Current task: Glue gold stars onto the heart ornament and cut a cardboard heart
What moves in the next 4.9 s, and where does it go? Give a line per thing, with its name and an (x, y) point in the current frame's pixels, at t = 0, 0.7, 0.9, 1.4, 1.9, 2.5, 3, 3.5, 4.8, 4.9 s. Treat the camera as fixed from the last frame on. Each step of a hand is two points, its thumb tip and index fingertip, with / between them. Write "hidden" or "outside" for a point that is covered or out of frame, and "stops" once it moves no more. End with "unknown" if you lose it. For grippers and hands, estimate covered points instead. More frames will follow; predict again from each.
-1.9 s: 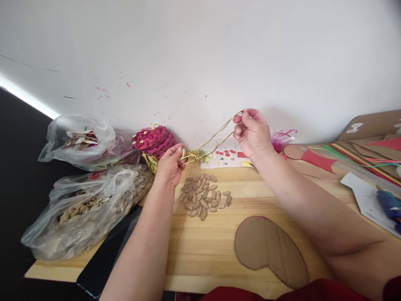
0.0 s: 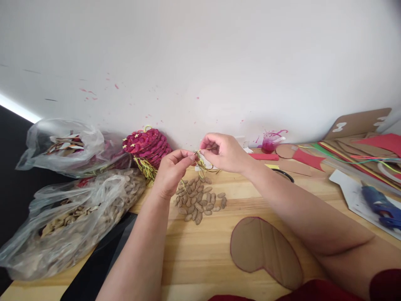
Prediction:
yellow and brown string: (202, 161) (204, 161) (204, 161) (204, 163) (203, 163) (202, 163) (201, 162) (202, 164) (196, 166) (194, 167)

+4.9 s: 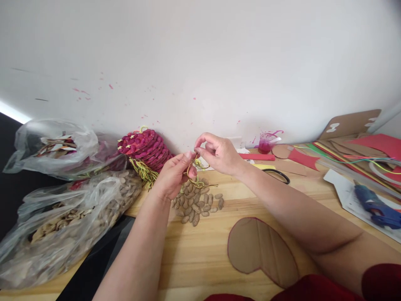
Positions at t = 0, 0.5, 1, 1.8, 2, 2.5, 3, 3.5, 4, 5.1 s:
yellow and brown string: (191, 168) (196, 165) (200, 158) (197, 154) (199, 155) (196, 150) (211, 155) (208, 156) (198, 159) (196, 170)
left hand: (195, 153)/(198, 159) (199, 155)/(197, 156) (200, 158)/(204, 162) (202, 160)/(205, 162) (201, 156)/(207, 157) (207, 160)/(214, 155) (218, 173)/(223, 172) (213, 169)/(217, 168) (189, 152)/(187, 153) (196, 159)/(195, 162)
right hand: (197, 150)/(198, 152) (196, 148)/(199, 149) (195, 147)/(199, 147) (196, 145)/(201, 147) (197, 146)/(200, 147) (201, 144)/(204, 145) (201, 144)/(204, 145) (202, 143)/(204, 144) (200, 145)/(202, 146) (195, 157)/(198, 154)

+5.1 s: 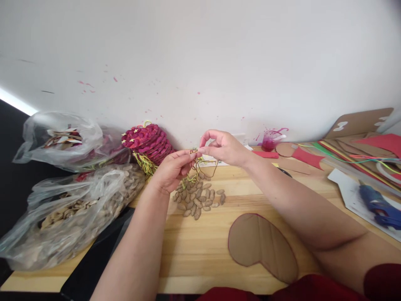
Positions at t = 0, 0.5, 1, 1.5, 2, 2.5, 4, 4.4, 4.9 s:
yellow and brown string: (199, 165) (195, 166) (196, 166) (200, 156) (200, 156) (204, 158) (201, 162) (202, 161) (201, 154)
left hand: (199, 154)/(199, 157) (199, 155)/(198, 158) (198, 155)/(197, 143) (198, 150)/(200, 150) (198, 150)/(200, 154) (201, 152)/(201, 155) (196, 152)/(195, 157) (198, 154)/(198, 157) (197, 152)/(196, 155)
right hand: (198, 152)/(202, 149) (197, 163)/(200, 165) (197, 165)/(201, 166) (201, 142)/(205, 145) (203, 136)/(208, 140) (203, 136)/(208, 141) (196, 154)/(196, 154) (203, 154)/(202, 152) (204, 137)/(208, 136)

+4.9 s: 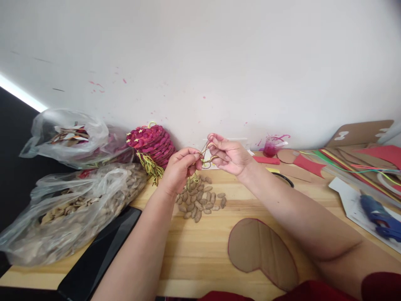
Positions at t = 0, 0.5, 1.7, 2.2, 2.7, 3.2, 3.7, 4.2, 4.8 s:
yellow and brown string: (205, 157) (205, 163) (205, 166) (206, 159) (202, 169) (209, 157) (218, 133) (215, 151) (210, 153)
left hand: (200, 154)/(199, 157) (198, 155)/(198, 157) (198, 156)/(199, 158) (199, 154)/(198, 157) (202, 153)/(199, 156) (198, 152)/(195, 155) (185, 147)/(180, 152) (190, 145)/(187, 142) (202, 150)/(199, 153)
right hand: (208, 141)/(212, 140) (204, 142)/(208, 152) (206, 160)/(205, 158) (207, 143)/(212, 141) (206, 167)/(208, 164) (207, 145)/(211, 149) (242, 107)/(242, 116) (217, 127)/(217, 135) (207, 138)/(211, 145)

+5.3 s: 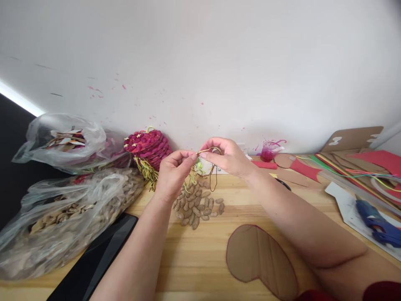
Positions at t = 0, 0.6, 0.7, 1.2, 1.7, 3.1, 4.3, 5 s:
yellow and brown string: (208, 161) (207, 163) (207, 163) (206, 164) (205, 167) (199, 166) (204, 173) (208, 172)
right hand: (200, 154)/(201, 154) (201, 154)/(204, 155) (200, 153)/(203, 155) (200, 154)/(203, 158) (198, 156)/(203, 158) (190, 152)/(197, 153) (201, 157)/(206, 159) (201, 154)/(209, 156)

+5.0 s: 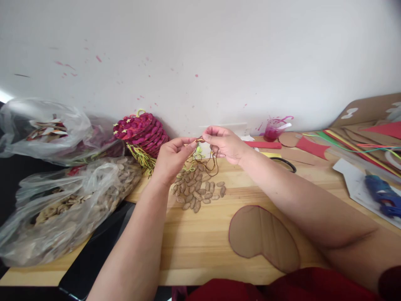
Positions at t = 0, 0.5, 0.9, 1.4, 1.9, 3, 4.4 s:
left hand: (199, 144)/(197, 141) (198, 141)/(194, 143) (199, 142)/(196, 140) (197, 141)/(194, 143) (198, 141)/(194, 144) (201, 143)/(200, 144) (192, 146)/(192, 147)
right hand: (198, 136)/(207, 138) (200, 132)/(208, 134) (194, 139)/(202, 142) (198, 135)/(205, 139) (197, 140)/(200, 141) (204, 140)/(200, 140) (204, 143)/(199, 136)

